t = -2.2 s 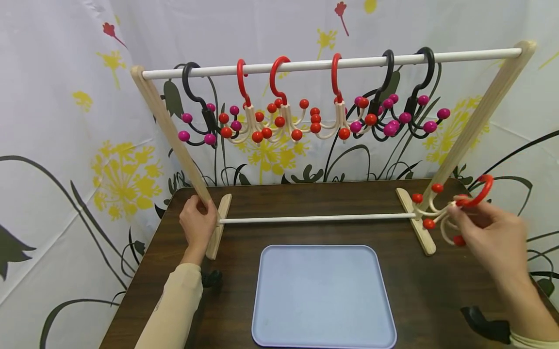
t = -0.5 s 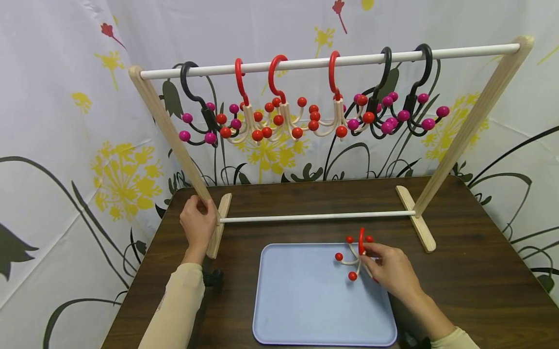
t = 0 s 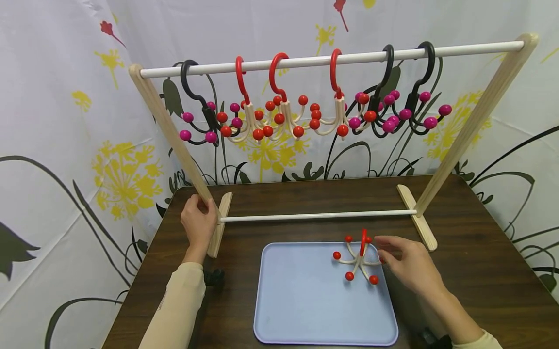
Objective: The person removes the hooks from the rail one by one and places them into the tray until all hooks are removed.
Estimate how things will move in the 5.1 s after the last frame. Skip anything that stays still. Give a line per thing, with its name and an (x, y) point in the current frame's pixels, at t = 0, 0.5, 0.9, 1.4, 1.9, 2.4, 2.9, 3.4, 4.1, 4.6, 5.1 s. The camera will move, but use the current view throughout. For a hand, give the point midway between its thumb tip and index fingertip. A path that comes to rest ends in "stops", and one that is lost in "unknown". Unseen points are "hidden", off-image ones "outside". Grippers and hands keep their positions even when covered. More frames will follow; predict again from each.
black hook with magenta balls: (411, 102) (411, 102) (411, 102) (411, 101) (414, 100) (434, 93) (457, 91) (461, 132) (417, 266) (385, 293) (376, 297)
right hand: (364, 245) (402, 190) (424, 104) (401, 98) (404, 97) (422, 88) (446, 82) (456, 120) (405, 259) (374, 292) (364, 295)

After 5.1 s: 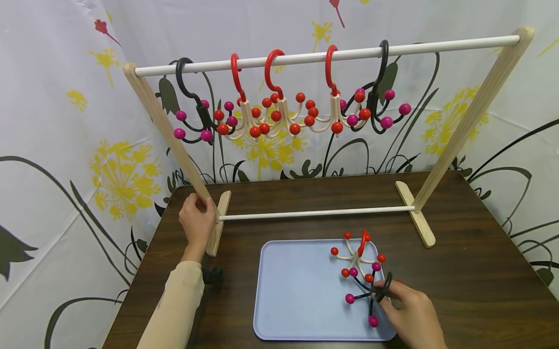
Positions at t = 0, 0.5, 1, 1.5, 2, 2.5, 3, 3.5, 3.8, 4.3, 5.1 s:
black hook with magenta balls: (375, 293) (370, 286) (368, 281) (371, 277) stops
black hook with magenta balls: (372, 100) (372, 100) (372, 100) (372, 100) (372, 100) (372, 100) (372, 98) (374, 96) (376, 95) (384, 91) (399, 95)
right hand: (363, 291) (358, 285) (353, 277) (363, 274) (385, 250) (389, 141) (366, 91) (360, 98) (360, 97) (369, 92) (386, 91)

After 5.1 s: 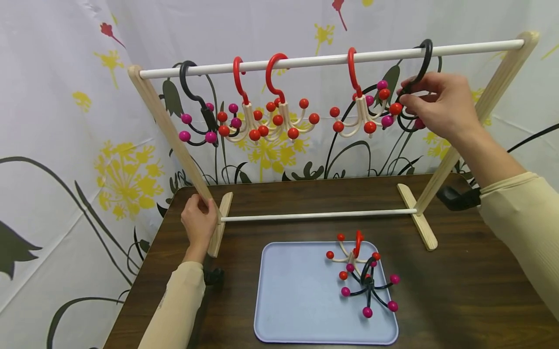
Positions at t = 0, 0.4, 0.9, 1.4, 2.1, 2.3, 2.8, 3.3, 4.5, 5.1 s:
black hook with magenta balls: (403, 98) (409, 93) (407, 111) (396, 127) (385, 203) (379, 228) (344, 309) (344, 309) (352, 301) (351, 298)
right hand: (390, 95) (397, 88) (396, 107) (384, 122) (375, 195) (367, 222) (329, 306) (328, 306) (336, 298) (369, 281)

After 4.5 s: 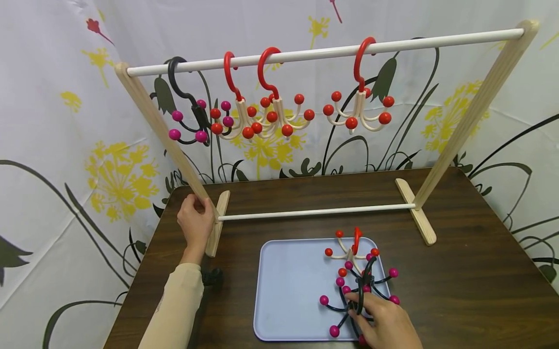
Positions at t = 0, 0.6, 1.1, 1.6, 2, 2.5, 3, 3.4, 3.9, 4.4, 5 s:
red and cream hook with red balls: (360, 100) (360, 100) (360, 100) (360, 100) (358, 100) (358, 98) (370, 91) (361, 127) (324, 214) (321, 239) (320, 241)
right hand: (336, 305) (370, 286) (383, 180) (363, 95) (340, 100) (343, 95) (355, 88) (346, 126) (311, 211) (307, 233) (305, 237)

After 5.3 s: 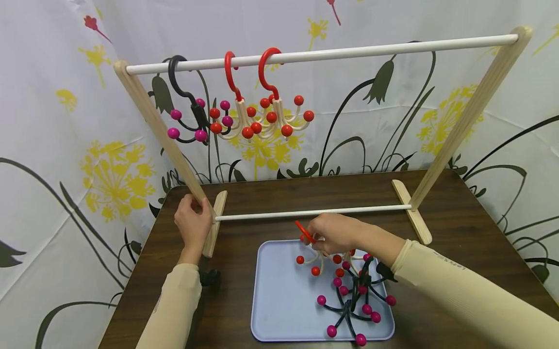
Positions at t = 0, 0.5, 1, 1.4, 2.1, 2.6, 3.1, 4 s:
right hand: (299, 246) (296, 250) (299, 253) (313, 253) (318, 249) (321, 228) (297, 128) (262, 103)

